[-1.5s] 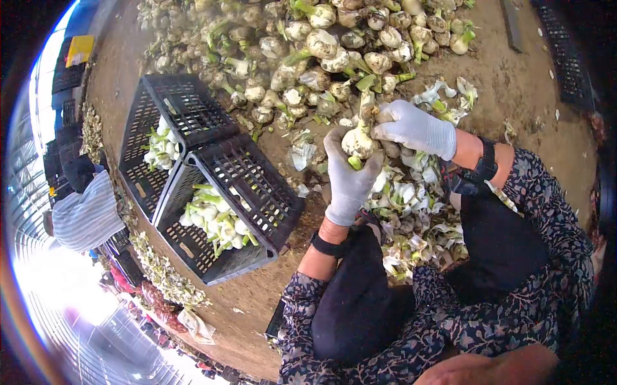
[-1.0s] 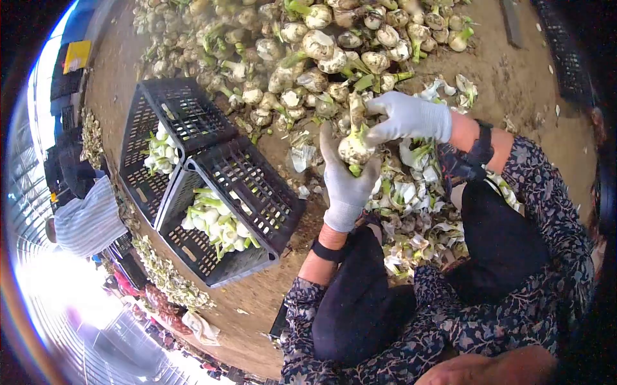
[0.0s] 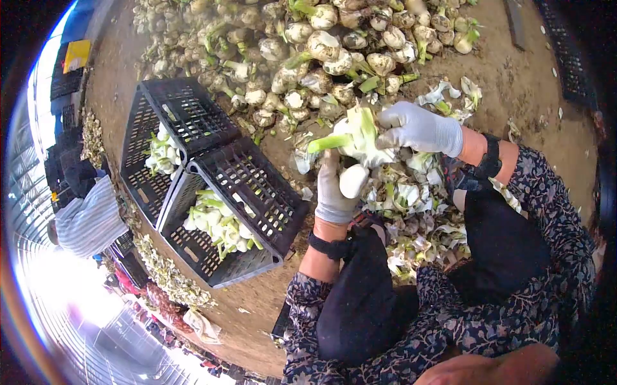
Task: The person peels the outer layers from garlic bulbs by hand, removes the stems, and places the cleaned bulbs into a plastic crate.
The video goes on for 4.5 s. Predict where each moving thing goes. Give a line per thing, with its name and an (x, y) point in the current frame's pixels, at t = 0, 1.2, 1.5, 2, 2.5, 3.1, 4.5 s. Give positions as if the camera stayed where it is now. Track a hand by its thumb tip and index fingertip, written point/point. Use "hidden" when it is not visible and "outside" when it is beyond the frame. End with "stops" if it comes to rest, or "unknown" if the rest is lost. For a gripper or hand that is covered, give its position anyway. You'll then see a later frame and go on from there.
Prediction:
white garlic bulb with short green stem: (353, 180) (374, 204) (387, 202) (385, 188) (381, 186) (372, 168) (404, 198)
large garlic bulb with thick green stem: (353, 141) (386, 163) (394, 160) (394, 143) (391, 134) (383, 127) (381, 150)
left hand: (345, 153)/(347, 133) (391, 181)/(375, 133) (408, 180)/(394, 143) (381, 159)/(364, 131) (377, 153)/(368, 141) (367, 149)/(363, 133) (399, 160)/(403, 156)
right hand: (379, 141)/(363, 127) (380, 120)/(378, 104) (388, 80)/(388, 69) (398, 158)/(375, 123) (396, 157)/(385, 118) (387, 141)/(380, 111) (378, 145)/(374, 133)

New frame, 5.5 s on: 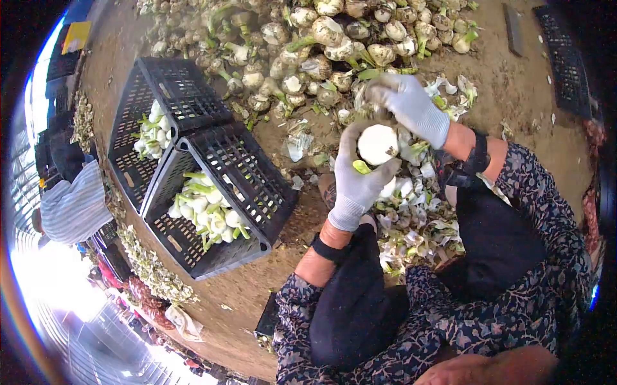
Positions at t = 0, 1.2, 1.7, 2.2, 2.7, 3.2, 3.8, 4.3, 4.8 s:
small garlic bulb with thin pale stem: (345, 116) (345, 116) (355, 123) (366, 132) (357, 145) (349, 138) (356, 142) (373, 165) (366, 160)
left hand: (397, 161)/(370, 124) (310, 122)/(300, 111) (343, 107)/(312, 98) (386, 137)/(364, 112) (375, 154)/(349, 136) (329, 123)/(362, 123) (341, 127)/(361, 127) (374, 163)/(387, 146) (357, 137)/(364, 143)
right hand: (369, 92)/(368, 94) (409, 80)/(407, 75) (403, 104)/(395, 79) (387, 123)/(384, 121) (404, 118)/(390, 107) (378, 128)/(365, 117) (393, 119)/(380, 118) (395, 71)/(392, 66) (385, 148)/(383, 134)

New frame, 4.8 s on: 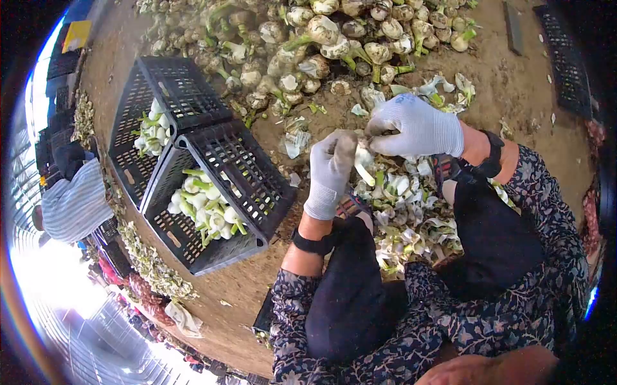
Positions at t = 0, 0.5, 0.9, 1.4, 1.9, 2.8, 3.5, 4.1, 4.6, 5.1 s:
small garlic bulb with thin pale stem: (362, 157) (354, 116) (346, 120) (351, 124) (363, 136) (392, 122) (376, 146) (342, 156) (354, 169) (359, 145)
garlic bulb with slender pale stem: hidden hidden hidden hidden hidden hidden (379, 111) (350, 133) (360, 139) (338, 111)
left hand: (350, 135)/(359, 141) (349, 137)/(342, 114) (362, 134)/(330, 112) (359, 131)/(337, 119) (353, 132)/(345, 107) (401, 118)/(393, 100) (389, 119)/(377, 99) (361, 138)/(341, 120) (354, 139)/(361, 128) (337, 116)/(341, 105)
right hand: (379, 146)/(378, 132) (380, 112)/(388, 111) (371, 129)/(374, 119) (373, 130)/(375, 122) (395, 95)/(396, 90) (412, 107)/(412, 89) (399, 103)/(386, 90) (401, 95)/(385, 88) (369, 121)/(379, 116) (367, 113)/(356, 104)

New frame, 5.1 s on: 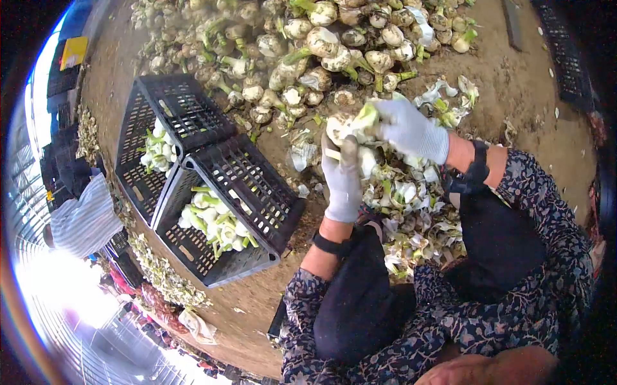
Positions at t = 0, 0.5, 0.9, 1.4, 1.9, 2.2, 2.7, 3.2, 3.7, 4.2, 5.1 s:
small garlic bulb with thin pale stem: (364, 162) (351, 195) (362, 188) (373, 187) (367, 193) (393, 205) (368, 189) (358, 180) (224, 167) hidden hidden
garlic bulb with slender pale stem: (342, 129) (359, 160) (360, 155) (370, 156) (384, 167) (418, 193) (381, 135) (373, 142) (174, 154) hidden hidden
small garlic bulb with light green stem: (344, 98) (344, 98) (344, 98) (344, 98) (344, 98) (344, 98) (344, 98) (344, 98) (344, 98) (344, 98) (362, 149)
left hand: (342, 136)/(345, 122) (345, 165)/(364, 141) (344, 149)/(359, 143) (366, 148)/(375, 151) (385, 170)/(390, 166) (416, 204)/(413, 195) (378, 157)/(382, 144) (358, 169)/(358, 147) (191, 154)/(205, 144) (267, 104)/(255, 91) (382, 154)/(362, 127)
right hand: (371, 130)/(361, 120) (389, 97)/(393, 103) (395, 141)/(377, 122) (387, 153)/(394, 140) (387, 138)/(387, 132) (394, 107)/(396, 96) (398, 145)/(394, 135) (421, 54)/(418, 47) (401, 114)/(394, 98) (401, 132)/(404, 116) (383, 140)/(375, 139)

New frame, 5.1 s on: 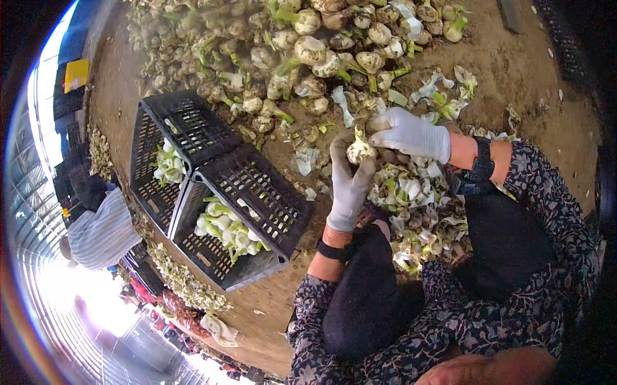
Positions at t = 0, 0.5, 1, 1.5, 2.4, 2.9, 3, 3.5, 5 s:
small garlic bulb with light green stem: (361, 151) (355, 149) (351, 142) (355, 147) (363, 163) (351, 140) (348, 152) (316, 173) (354, 181)
left hand: (373, 157)/(354, 132) (372, 154)/(334, 125) (326, 137)/(355, 128) (327, 136)/(353, 135) (340, 148)/(344, 149) (343, 158)/(335, 137) (348, 157)/(341, 138) (305, 161)/(297, 149) (341, 158)/(325, 137)
right hand: (377, 142)/(370, 141) (381, 138)/(371, 126) (372, 133)/(367, 127) (372, 127)/(370, 119) (371, 153)/(374, 145) (366, 139)/(372, 132) (367, 165)/(372, 155) (409, 125)/(411, 113) (355, 142)/(340, 128)

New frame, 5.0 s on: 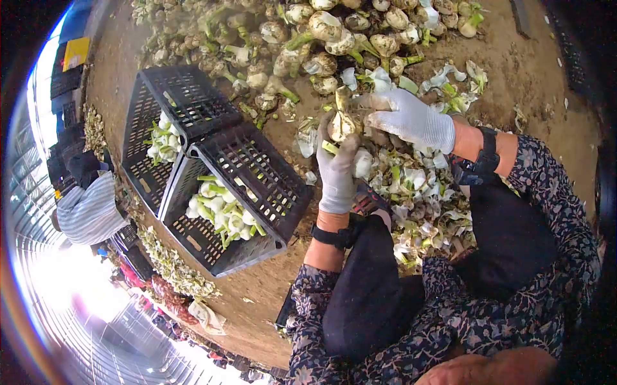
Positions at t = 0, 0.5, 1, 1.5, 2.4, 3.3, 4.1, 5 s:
small garlic bulb with light green stem: (362, 164) (355, 160) (353, 170) (367, 155) (370, 167) (373, 166) (370, 155) (369, 158)
garlic bulb with green stem: (343, 126) (355, 133) (348, 127) (355, 121) (369, 135) (373, 131) (374, 121) (371, 122)
left hand: (354, 135)/(336, 114) (370, 146)/(347, 118) (326, 122)/(358, 114) (353, 119)/(353, 105) (355, 127)/(367, 126) (351, 131)/(356, 120) (370, 129)/(362, 109) (355, 137)/(349, 133)
right hand: (369, 120)/(353, 105) (402, 105)/(382, 101) (366, 110)/(366, 111) (386, 106)/(386, 95) (386, 126)/(385, 110) (401, 87)/(406, 81) (389, 111)/(395, 107) (394, 83)/(398, 82)

